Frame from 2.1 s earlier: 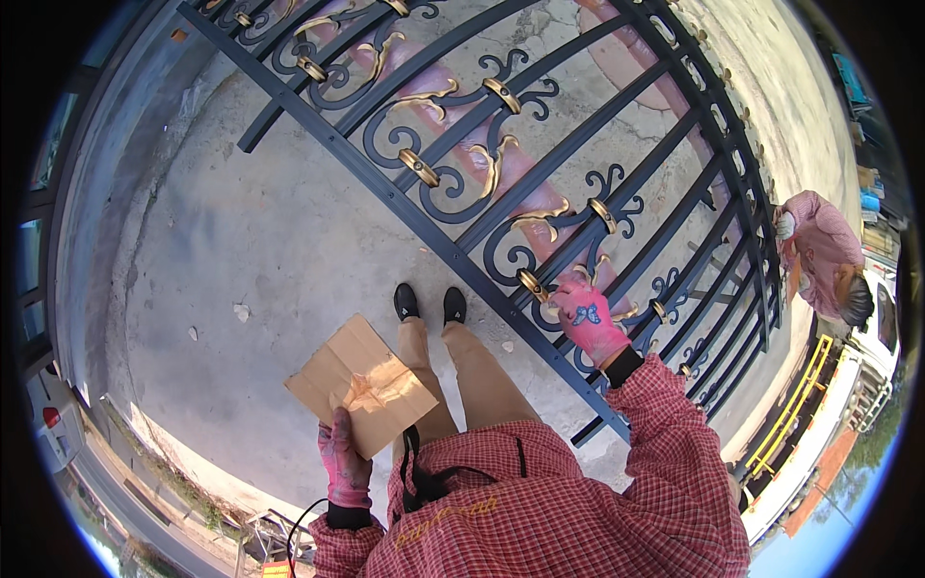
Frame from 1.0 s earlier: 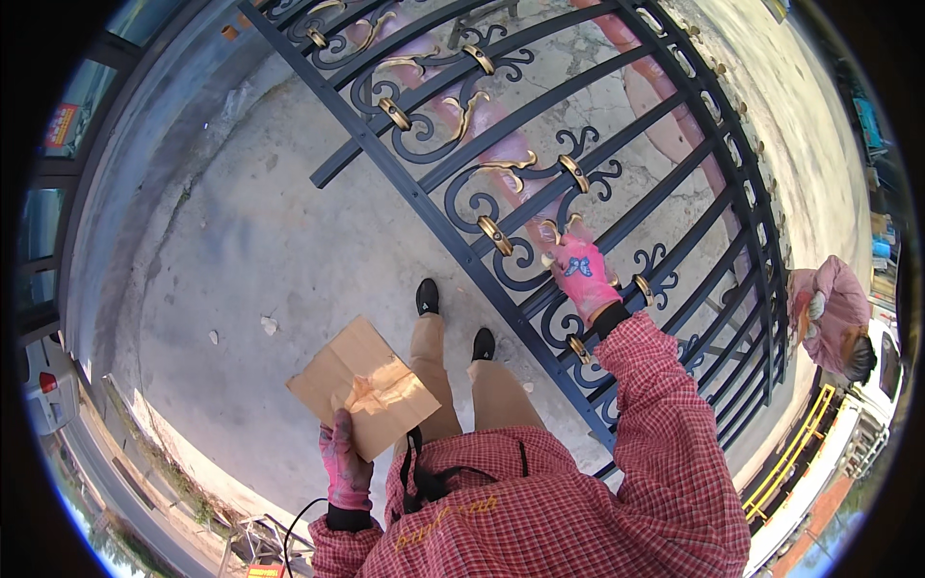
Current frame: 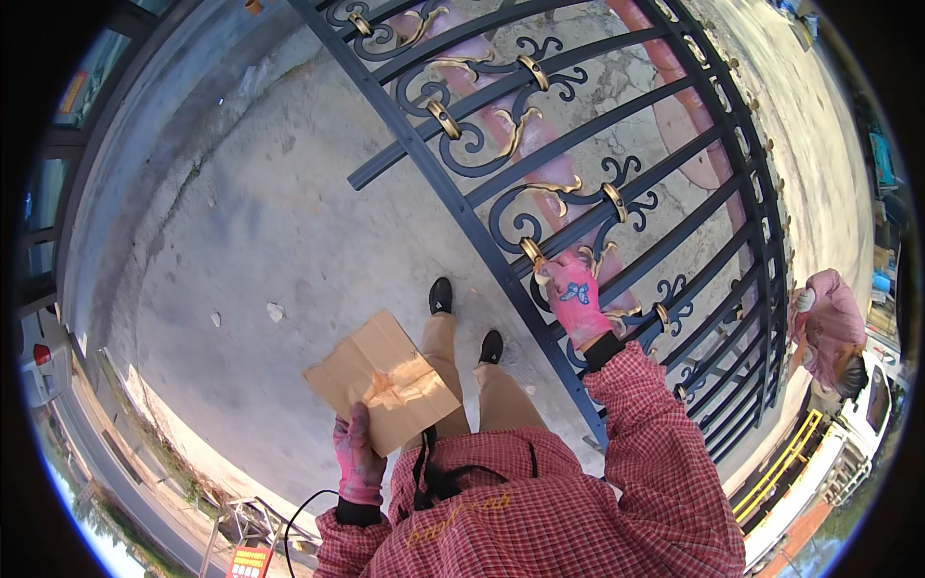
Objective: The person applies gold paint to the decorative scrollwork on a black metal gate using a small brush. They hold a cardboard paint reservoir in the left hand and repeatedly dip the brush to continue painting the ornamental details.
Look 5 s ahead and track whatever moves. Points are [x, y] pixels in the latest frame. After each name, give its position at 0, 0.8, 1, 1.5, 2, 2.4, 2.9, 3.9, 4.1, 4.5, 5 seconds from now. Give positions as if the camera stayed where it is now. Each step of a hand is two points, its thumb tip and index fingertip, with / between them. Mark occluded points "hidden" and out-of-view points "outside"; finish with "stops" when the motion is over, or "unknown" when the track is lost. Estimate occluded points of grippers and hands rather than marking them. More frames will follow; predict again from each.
paint-smeared cardboard piece: [382, 381] [357, 353] [349, 342] [352, 324] [387, 313] [412, 305] [438, 282] [377, 177] [342, 183] [329, 203] [335, 205]
small gold-tipped sponge brush: [542, 272] [536, 197] [565, 184] [609, 166] [617, 227] [614, 228] [629, 225] [396, 181] [505, 147] [552, 129] [525, 143]
left hand: [355, 409]/[356, 393] [327, 376]/[331, 363] [321, 363]/[327, 351] [324, 345]/[329, 334] [359, 332]/[358, 319] [384, 320]/[381, 309] [409, 297]/[406, 288] [338, 190]/[352, 186] [305, 194]/[318, 192] [291, 212]/[302, 215] [296, 213]/[306, 221]
right hand: [554, 282]/[543, 269] [544, 206]/[545, 196] [565, 196]/[563, 185] [618, 180]/[613, 165] [623, 228]/[617, 218] [620, 238]/[617, 228] [636, 233]/[633, 222] [421, 198]/[412, 168] [504, 162]/[507, 141] [552, 139]/[549, 123] [531, 155]/[530, 138]

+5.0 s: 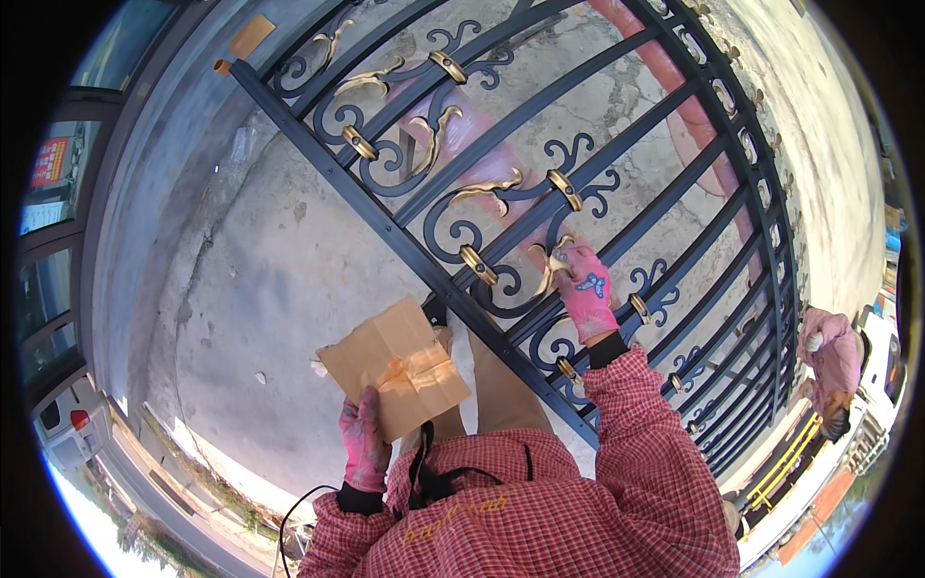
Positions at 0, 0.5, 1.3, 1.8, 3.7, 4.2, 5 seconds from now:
paint-smeared cardboard piece: [393, 368] [370, 380] [360, 386] [355, 384] [361, 370] [366, 374] [294, 330]
small gold-tipped sponge brush: [556, 262] [519, 267] [489, 276] [486, 194] [574, 197] [576, 201] [454, 139]
left hand: [365, 392]/[369, 381] [348, 403]/[354, 389] [337, 410]/[344, 399] [332, 411]/[338, 397] [338, 396]/[344, 385] [345, 400]/[349, 387] [268, 355]/[276, 346]
right hand: [563, 275]/[562, 256] [527, 276]/[521, 260] [499, 285]/[493, 278] [494, 205]/[487, 192] [584, 194]/[570, 186] [591, 210]/[578, 201] [458, 146]/[453, 135]

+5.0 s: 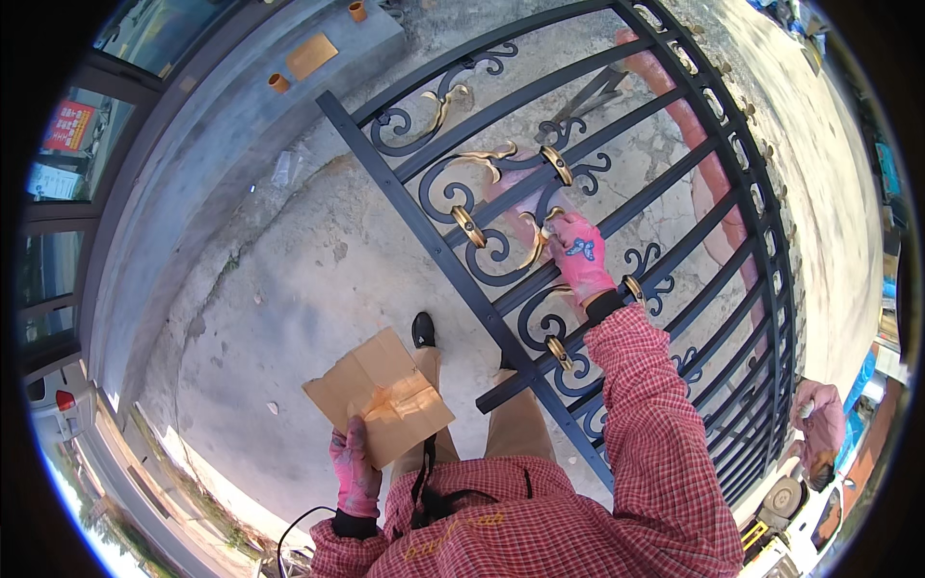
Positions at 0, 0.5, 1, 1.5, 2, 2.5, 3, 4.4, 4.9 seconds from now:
paint-smeared cardboard piece: [379, 396] [365, 389] [370, 385] [362, 385] [344, 385] [325, 377] [303, 365] [240, 216] [255, 193]
small gold-tipped sponge brush: [548, 233] [537, 233] [545, 239] [555, 209] [510, 208] [478, 236] [501, 250] [505, 149] [614, 192]
left hand: [352, 420]/[354, 409] [337, 409]/[340, 400] [340, 406]/[344, 399] [334, 405]/[339, 399] [315, 405]/[322, 398] [297, 398]/[305, 390] [276, 383]/[286, 372] [205, 226]/[222, 219] [219, 195]/[237, 192]
right hand: [550, 240]/[547, 229] [543, 236]/[540, 229] [555, 242]/[550, 231] [566, 212]/[560, 204] [519, 214]/[512, 200] [492, 249]/[478, 240] [512, 255]/[506, 238] [501, 161]/[509, 149] [607, 200]/[624, 191]

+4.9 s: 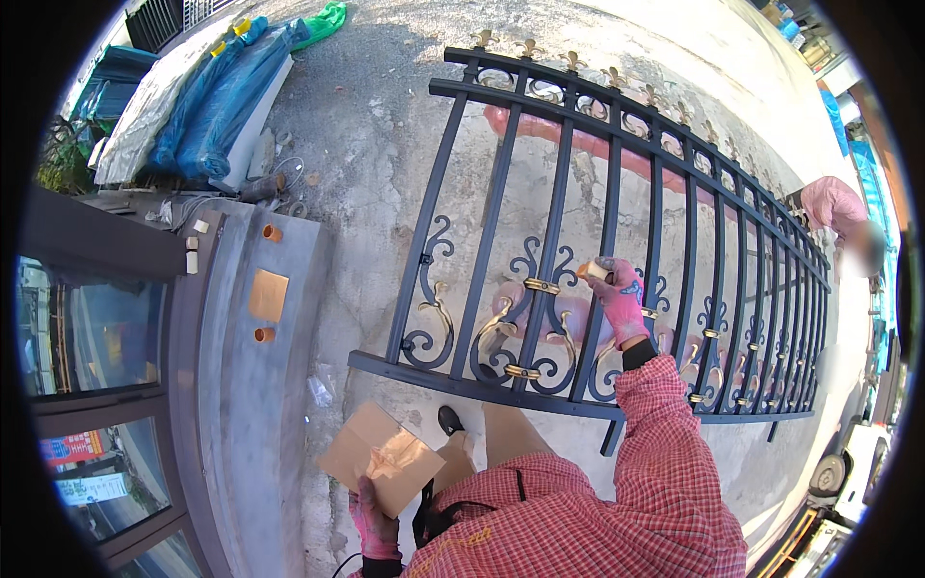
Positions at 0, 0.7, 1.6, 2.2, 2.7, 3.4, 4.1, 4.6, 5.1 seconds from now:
paint-smeared cardboard piece: [380, 458] [381, 464] [266, 433] [231, 345] [254, 233] [269, 133] [379, 22] [447, 8] [495, 0]
small gold-tipped sponge brush: [591, 270] [534, 285] [391, 321] [326, 281] [259, 218] [270, 131] [375, 20] [446, 5] [474, 73]
left hand: [362, 480]/[363, 465] [363, 489]/[366, 475] [250, 455]/[259, 443] [209, 364]/[220, 352] [229, 245]/[242, 238] [246, 140]/[257, 139] [360, 19]/[367, 23] outside/[443, 5] outside
right hand: [591, 280]/[596, 264] [545, 288]/[540, 278] [408, 324]/[401, 301] [333, 300]/[343, 261] [257, 232]/[269, 204] [271, 139]/[278, 122] [376, 26]/[387, 17] [436, 8]/[450, 7] [469, 70]/[477, 78]

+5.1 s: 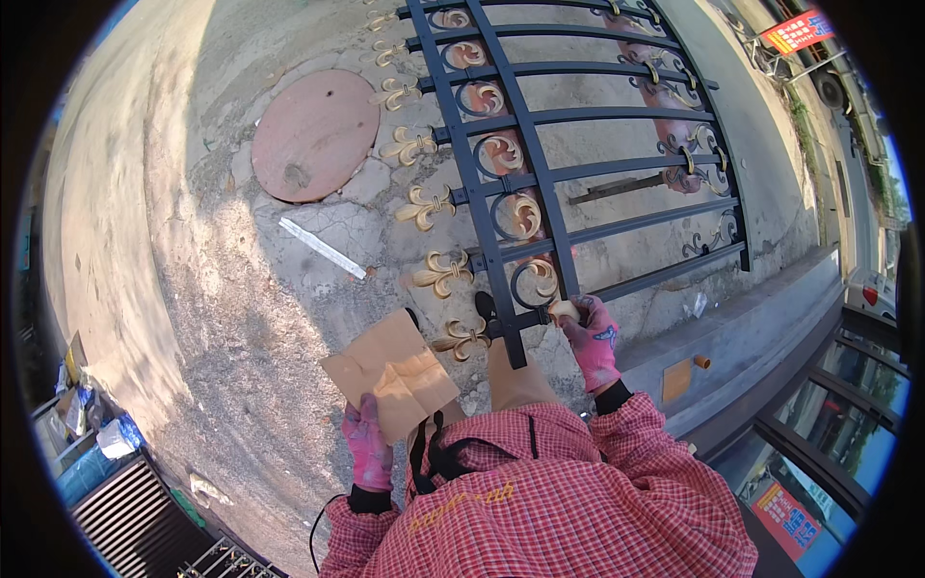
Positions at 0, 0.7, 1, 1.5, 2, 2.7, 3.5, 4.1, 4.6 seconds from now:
paint-smeared cardboard piece: [390, 376] [366, 270] [371, 248] [367, 223] [364, 224] [352, 224] [330, 222] [328, 223] [314, 225]
small gold-tipped sponge brush: [564, 311] [545, 282] [544, 282] [545, 277] [548, 288] [545, 269] [516, 225] [531, 216] [507, 165]
left hand: [367, 395]/[367, 381] [336, 272]/[339, 269] [344, 244]/[345, 244] [339, 209]/[341, 214] [341, 213]/[340, 216] [325, 216]/[331, 219] [303, 212]/[307, 218] [301, 215]/[306, 223] [284, 220]/[293, 229]
right hand: [564, 319]/[571, 303] [541, 290]/[549, 282] [541, 288]/[547, 280] [543, 288]/[549, 283] [547, 290]/[552, 293] [543, 273]/[555, 270] [517, 227]/[520, 222] [528, 222]/[536, 217] [511, 172]/[509, 167]

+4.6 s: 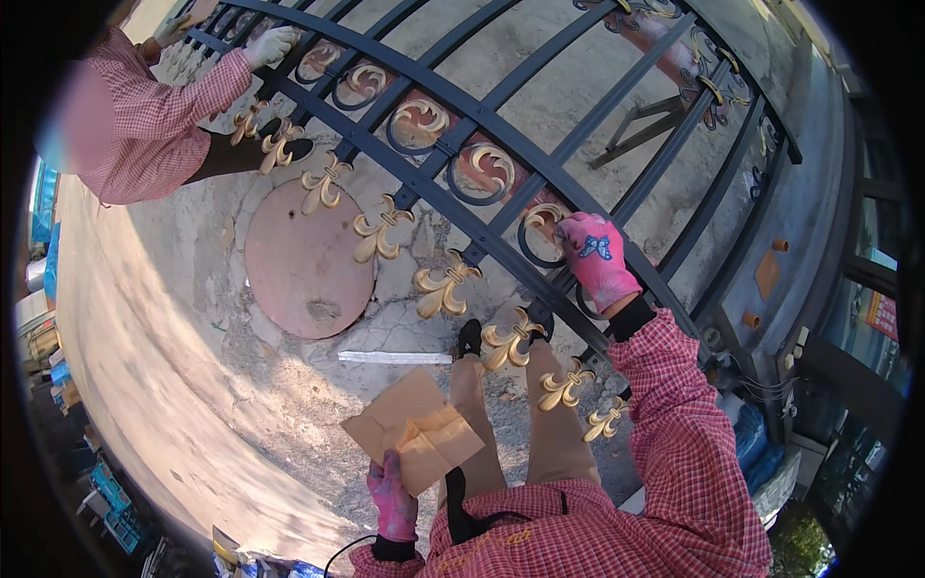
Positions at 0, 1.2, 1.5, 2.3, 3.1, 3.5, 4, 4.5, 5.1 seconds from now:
paint-smeared cardboard piece: [413, 429] [395, 427] [381, 425] [378, 424] [375, 433] [383, 438] [384, 434] [405, 432] [397, 438]
small gold-tipped sponge brush: [558, 231] [556, 214] [522, 172] [486, 156] [463, 122] [438, 119] [383, 71] [371, 66] [388, 86]
left hand: [388, 454]/[395, 441] [368, 448]/[376, 440] [357, 446]/[365, 438] [355, 446]/[361, 434] [354, 453]/[360, 441] [363, 458]/[371, 447] [366, 456]/[371, 447] [387, 454]/[396, 449] [377, 458]/[384, 448]
right hand: [567, 238]/[561, 232] [560, 214]/[560, 209] [528, 182]/[523, 173] [498, 161]/[492, 153] [471, 131]/[462, 123] [448, 118]/[444, 117] [397, 71]/[387, 68] [378, 62]/[377, 62] [395, 89]/[391, 73]

